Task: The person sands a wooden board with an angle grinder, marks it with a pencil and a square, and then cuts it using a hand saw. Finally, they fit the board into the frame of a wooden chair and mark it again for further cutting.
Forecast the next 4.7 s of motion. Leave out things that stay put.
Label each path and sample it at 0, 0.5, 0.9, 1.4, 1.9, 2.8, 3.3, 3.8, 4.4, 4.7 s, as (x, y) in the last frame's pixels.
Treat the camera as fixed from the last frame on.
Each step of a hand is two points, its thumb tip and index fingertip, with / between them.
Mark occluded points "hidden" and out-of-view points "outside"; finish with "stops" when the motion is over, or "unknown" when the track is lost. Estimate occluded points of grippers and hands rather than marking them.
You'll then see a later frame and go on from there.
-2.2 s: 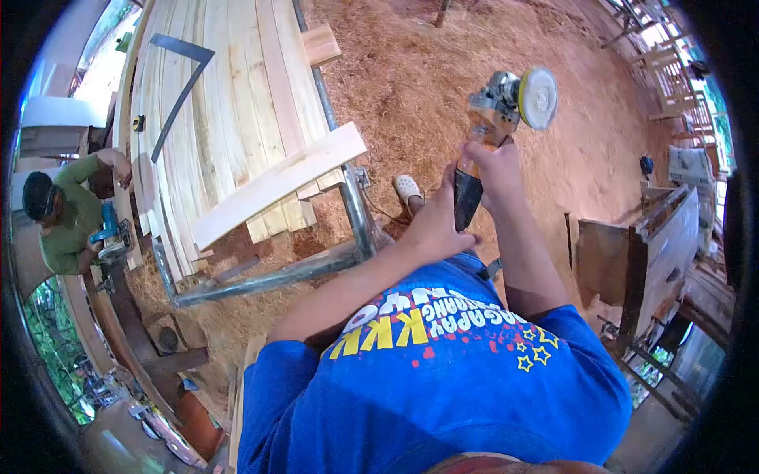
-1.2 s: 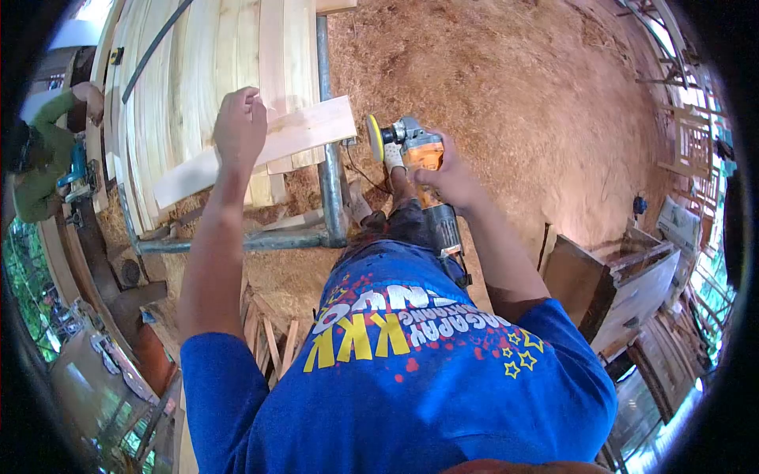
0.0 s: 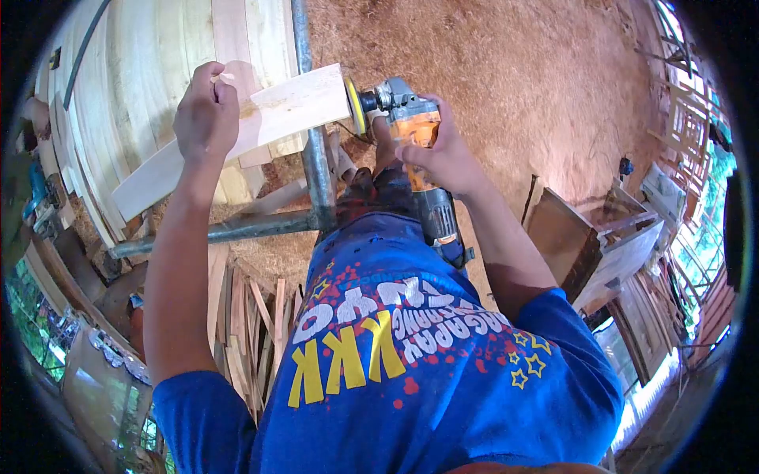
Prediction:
orange angle grinder: (416, 134) (414, 128) (410, 115) (414, 114) (416, 127) (415, 137) (414, 131) (414, 127) (417, 127) (417, 133)
right hand: (398, 152)/(418, 103) (397, 147)/(418, 96) (392, 130)/(416, 80) (395, 130)/(419, 80) (399, 144)/(422, 91) (398, 152)/(422, 102) (396, 148)/(419, 97) (398, 143)/(421, 89) (401, 144)/(425, 91) (399, 150)/(425, 97)

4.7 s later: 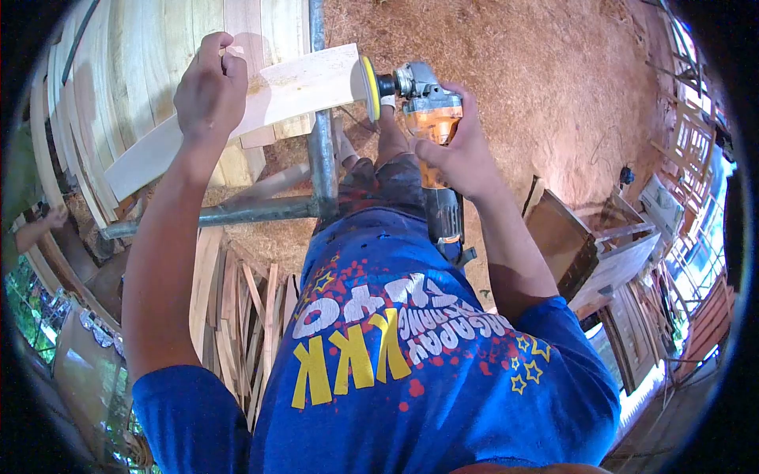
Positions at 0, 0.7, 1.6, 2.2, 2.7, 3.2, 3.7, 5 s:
orange angle grinder: (433, 128) (431, 127) (427, 152) (429, 123) (475, 0) outside outside (196, 11)
short pale wooden board: (237, 105) (236, 113) (239, 113) (229, 119) (201, 141) (170, 172) (170, 172) (171, 197)
left hand: (227, 56)/(224, 39) (227, 61)/(224, 48) (227, 67)/(226, 50) (226, 67)/(224, 51) (356, 92)/(330, 60) (474, 104)/(451, 116) (387, 23)/(382, 41) (339, 140)/(305, 80)
right hand: (413, 144)/(443, 90) (414, 142)/(440, 89) (416, 172)/(440, 123) (408, 143)/(436, 89) (460, 6)/outside outside outside (229, 46)/(218, 14)

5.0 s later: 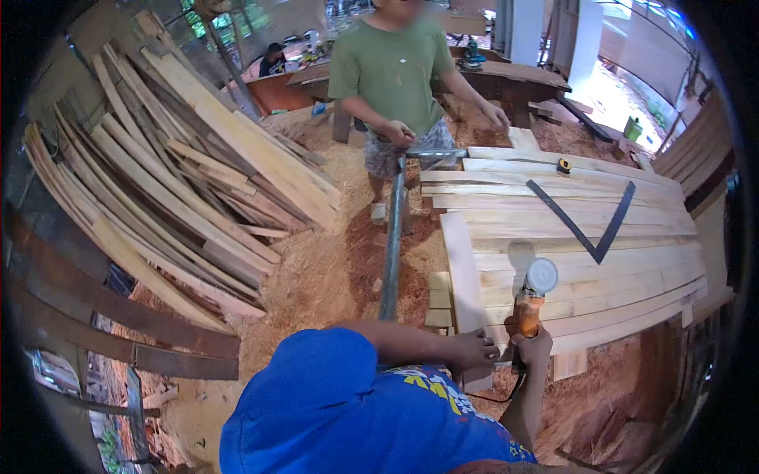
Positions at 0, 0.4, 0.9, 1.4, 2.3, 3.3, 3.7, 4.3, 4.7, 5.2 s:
short pale wooden board: (466, 299) (463, 298) (446, 319) (373, 331) (333, 462) outside hidden hidden hidden hidden
left hand: (457, 380)/(489, 366) (465, 368)/(485, 366) (432, 395)/(472, 400) (373, 381)/(408, 372) outside/(367, 469) outside outside unknown
right hand: (514, 337)/(527, 328) (519, 355)/(532, 350) (465, 408)/(464, 410) (440, 428)/(434, 427) outside outside unknown

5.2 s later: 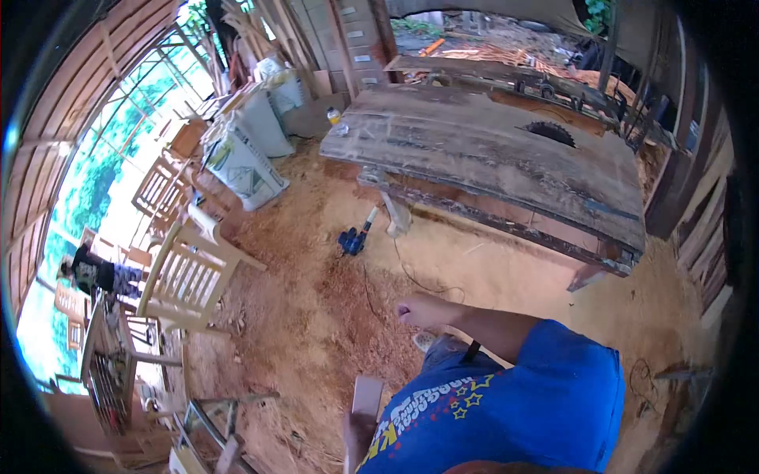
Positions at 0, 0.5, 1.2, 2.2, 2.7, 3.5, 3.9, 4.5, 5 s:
short pale wooden board: (365, 409) (311, 361) (223, 232) (186, 190) (177, 181) (172, 179) (167, 185) (160, 201) (161, 205)
left hand: (380, 420)/(360, 412) (330, 365)/(314, 367) (230, 232)/(222, 231) (178, 188)/(182, 193) (170, 183)/(175, 188) (171, 181)/(175, 185) (164, 188)/(168, 194) (158, 206)/(163, 210) (163, 204)/(166, 209)
right hand: (401, 323)/(402, 320) (339, 261)/(342, 260) (300, 212)/(306, 210) (207, 169)/(207, 171) (195, 159)/(195, 161) (175, 167)/(179, 165) (175, 171)/(178, 169) (167, 183)/(169, 181) (160, 199)/(163, 198)

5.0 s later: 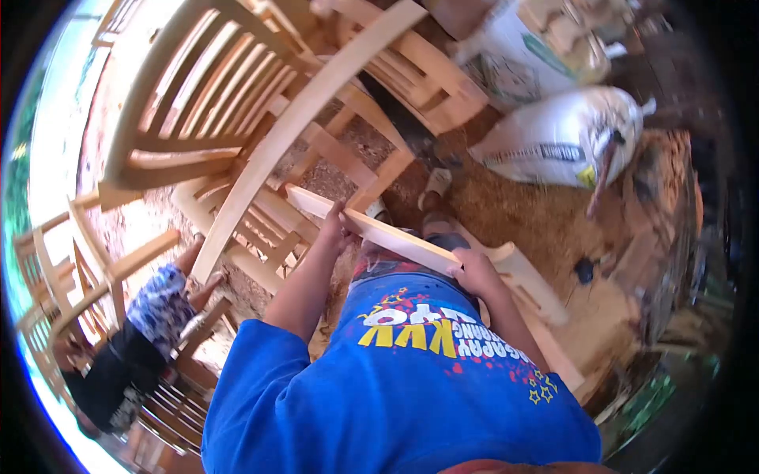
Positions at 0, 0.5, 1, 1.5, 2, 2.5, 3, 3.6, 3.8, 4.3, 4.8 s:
short pale wooden board: (371, 230) (380, 201) (385, 156) (380, 154) (351, 131) (358, 132) (356, 128) (354, 123) (349, 119) (344, 113) (358, 128)
left hand: (340, 197)/(348, 205) (355, 171)/(351, 176) (351, 128)/(348, 132) (348, 131)/(344, 124) (331, 107)/(332, 104) (335, 103)/(336, 99) (324, 105)/(331, 104) (326, 97)/(331, 96) (333, 92)/(337, 90) (319, 97)/(325, 91) (326, 104)/(329, 99)
right hand: (450, 270)/(455, 260) (443, 243)/(443, 239) (426, 185)/(429, 179) (422, 183)/(426, 176) (393, 167)/(399, 159) (389, 165)/(394, 157) (401, 187)/(407, 175) (456, 238)/(459, 235) (476, 276)/(481, 276) (468, 293)/(470, 293) (411, 198)/(414, 194)

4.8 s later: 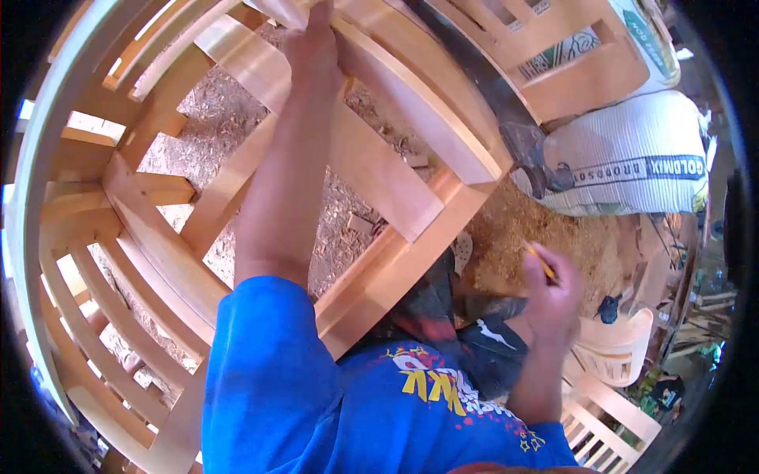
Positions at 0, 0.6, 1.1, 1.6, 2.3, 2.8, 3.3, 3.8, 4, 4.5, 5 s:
short pale wooden board: (389, 81) (406, 100) (419, 112) (424, 119) (427, 123) (425, 127) (410, 103) (413, 173) (442, 215) (423, 212) (405, 223)
yellow pencil: (541, 263) (472, 215) (474, 213) (472, 211) (470, 210) (468, 211) (511, 193) (514, 252) (507, 263) hidden hidden
metal combination square: (514, 389) (514, 389) (514, 389) (514, 389) (514, 389) (514, 389) (514, 389) (514, 389) (514, 389) (514, 389) (544, 405)
left hand: outside/(330, 7) (325, 1)/(335, 11) (326, 3)/(338, 11) (334, 5)/(345, 10) outside/(338, 5) (336, 5)/(329, 9) (327, 3)/(333, 9) (255, 32)/(246, 37) (254, 56)/(228, 46) (449, 175)/(444, 160) (438, 197)/(436, 184)
right hand: (532, 259)/(539, 248) (459, 207)/(469, 209) (462, 206)/(472, 211) (462, 205)/(472, 210) (460, 204)/(470, 208) (456, 206)/(467, 207) (489, 207)/(497, 194) (502, 247)/(503, 227) (500, 261)/(501, 244) (513, 407)/(528, 398) (526, 428)/(535, 422)

